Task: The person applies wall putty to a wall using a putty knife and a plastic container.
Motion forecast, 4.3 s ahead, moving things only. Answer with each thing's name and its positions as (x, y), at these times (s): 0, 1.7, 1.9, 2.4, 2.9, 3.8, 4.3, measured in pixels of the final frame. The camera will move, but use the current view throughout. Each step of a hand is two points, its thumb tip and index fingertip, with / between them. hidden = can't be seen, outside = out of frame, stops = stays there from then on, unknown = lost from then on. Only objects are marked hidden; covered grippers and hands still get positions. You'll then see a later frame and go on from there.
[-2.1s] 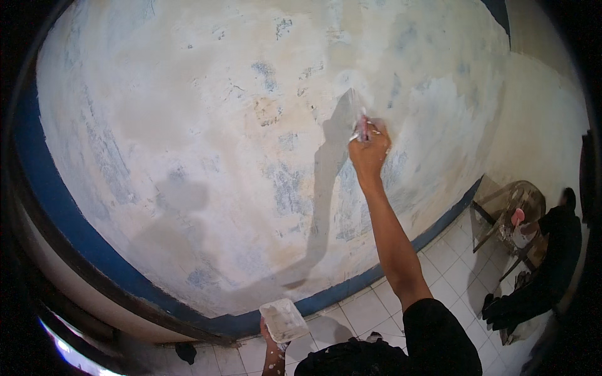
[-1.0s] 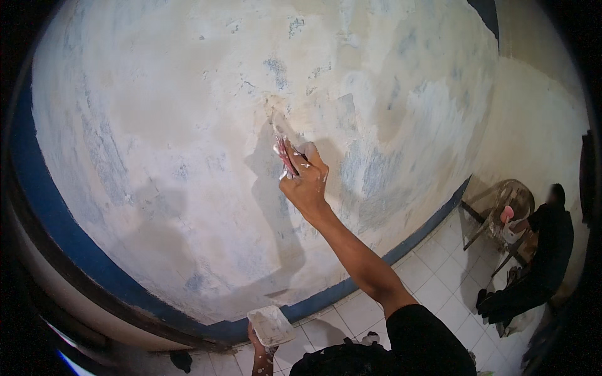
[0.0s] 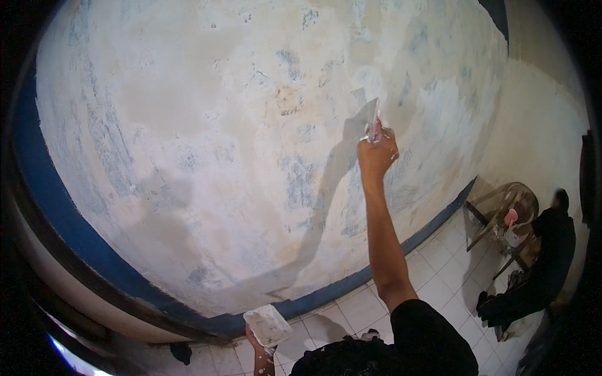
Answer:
red putty knife: (375, 123) (384, 83) (294, 137) (319, 146) (310, 162) (376, 99) (375, 102)
right hand: (371, 133)/(376, 122) (365, 109)/(369, 95) (308, 157)/(307, 137) (333, 168)/(329, 153) (321, 171)/(322, 163) (375, 113)/(376, 114) (366, 122)/(369, 110)

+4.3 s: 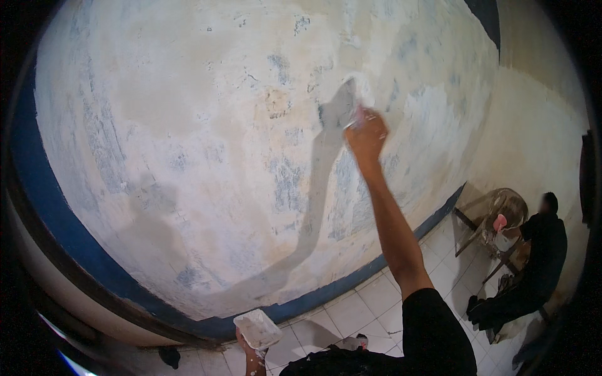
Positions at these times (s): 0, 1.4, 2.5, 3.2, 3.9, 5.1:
red putty knife: (357, 107) (281, 155) (318, 130) (331, 103) (322, 166) (310, 160)
right hand: (348, 126)/(352, 115) (281, 171)/(278, 153) (306, 143)/(307, 135) (328, 122)/(331, 117) (329, 178)/(331, 173) (303, 177)/(304, 166)

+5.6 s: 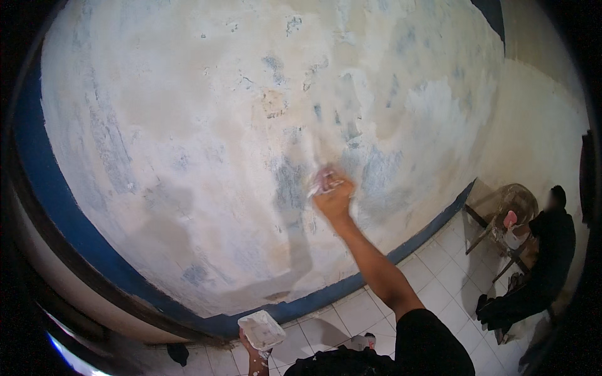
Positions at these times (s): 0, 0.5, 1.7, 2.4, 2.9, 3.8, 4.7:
red putty knife: (322, 171) (271, 120) (278, 160) (327, 112) (299, 150) (348, 136) (294, 163)
white plastic putty container: (262, 331) (252, 335) (255, 337) (254, 337) (253, 336) (255, 341) (256, 340)
left hand: (237, 331)/(250, 321) (228, 334)/(240, 325) (234, 335)/(248, 326) (232, 336)/(245, 326) (229, 334)/(243, 324) (232, 342)/(244, 331) (234, 339)/(246, 329)
right hand: (310, 183)/(311, 178) (278, 138)/(280, 133) (286, 172)/(285, 161) (318, 126)/(326, 125) (303, 161)/(301, 152) (339, 154)/(343, 143) (310, 173)/(308, 158)

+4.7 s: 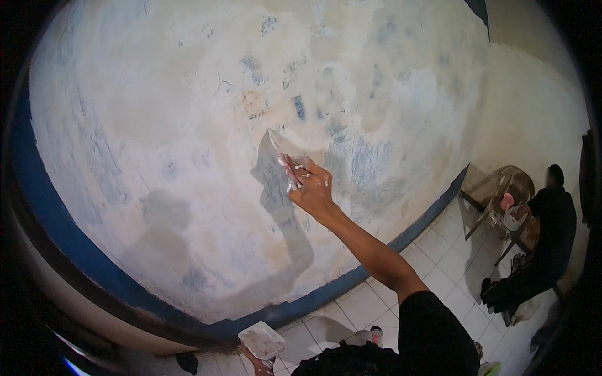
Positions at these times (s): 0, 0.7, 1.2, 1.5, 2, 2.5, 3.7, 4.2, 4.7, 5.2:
red putty knife: (285, 160) (348, 131) (362, 127) (306, 180) (337, 184) (323, 170) (371, 148) (278, 163) (261, 173) (266, 174)
white plastic putty container: (262, 340) (265, 336) hidden hidden hidden (284, 328) (284, 328) (282, 324) (277, 326) (273, 330)
right hand: (301, 169)/(298, 154) (346, 153)/(344, 144) (356, 146)/(356, 133) (322, 195)/(313, 178) (347, 192)/(342, 181) (336, 187)/(330, 170) (366, 162)/(368, 149) (296, 175)/(294, 161) (285, 186)/(280, 173) (285, 186)/(277, 173)

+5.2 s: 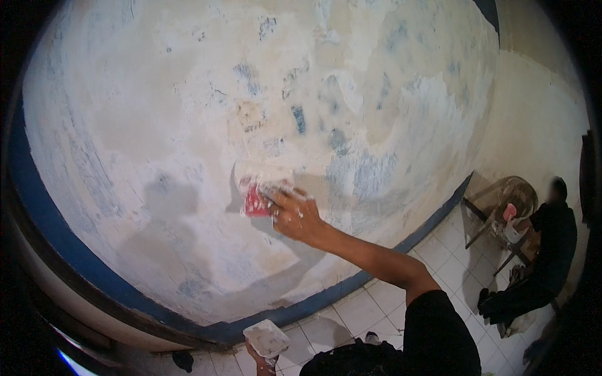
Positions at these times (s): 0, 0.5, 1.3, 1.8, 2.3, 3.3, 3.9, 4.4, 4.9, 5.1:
red putty knife: (261, 190) (282, 147) (309, 147) (309, 161) (307, 136) (312, 174) (322, 181) (349, 147) (293, 158) (312, 123)
right hand: (281, 203)/(273, 190) (286, 175)/(286, 160) (295, 167)/(301, 150) (303, 184)/(304, 169) (300, 167)/(304, 149) (314, 198)/(313, 189) (314, 201)/(321, 183) (343, 164)/(346, 154) (297, 170)/(298, 161) (319, 149)/(317, 139)

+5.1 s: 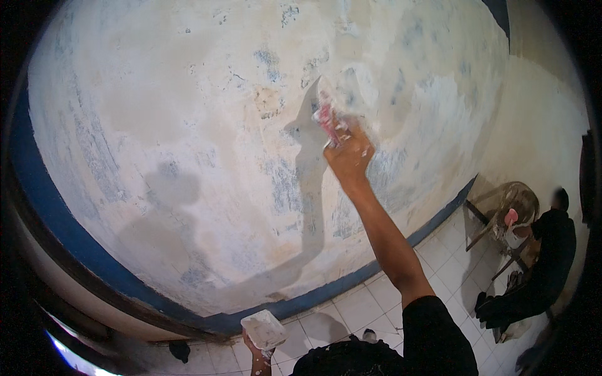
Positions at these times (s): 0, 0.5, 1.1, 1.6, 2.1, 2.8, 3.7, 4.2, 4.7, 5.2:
red putty knife: (329, 115) (343, 148) (360, 270) (362, 280) (361, 283) (355, 288) (366, 206) (319, 145) (378, 147) (365, 160)
white plastic putty container: (263, 330) (270, 327) (314, 298) (341, 287) (354, 286) (354, 284) (325, 307) (286, 321) (285, 325) (290, 320)
left hand: (242, 329)/(256, 318) (250, 325)/(263, 315) (288, 302)/(300, 290) (317, 294)/(328, 280) (336, 281)/(341, 275) (340, 280)/(350, 278) (302, 306)/(314, 296) (263, 318)/(276, 307) (262, 322)/(277, 312) (266, 318)/(282, 307)
right hand: (335, 141)/(334, 130) (344, 166)/(348, 145) (365, 274)/(362, 268) (371, 283)/(368, 268) (365, 287)/(363, 273) (360, 286)/(356, 279) (381, 210)/(376, 204) (319, 178)/(320, 154) (375, 160)/(377, 153) (356, 173)/(360, 161)

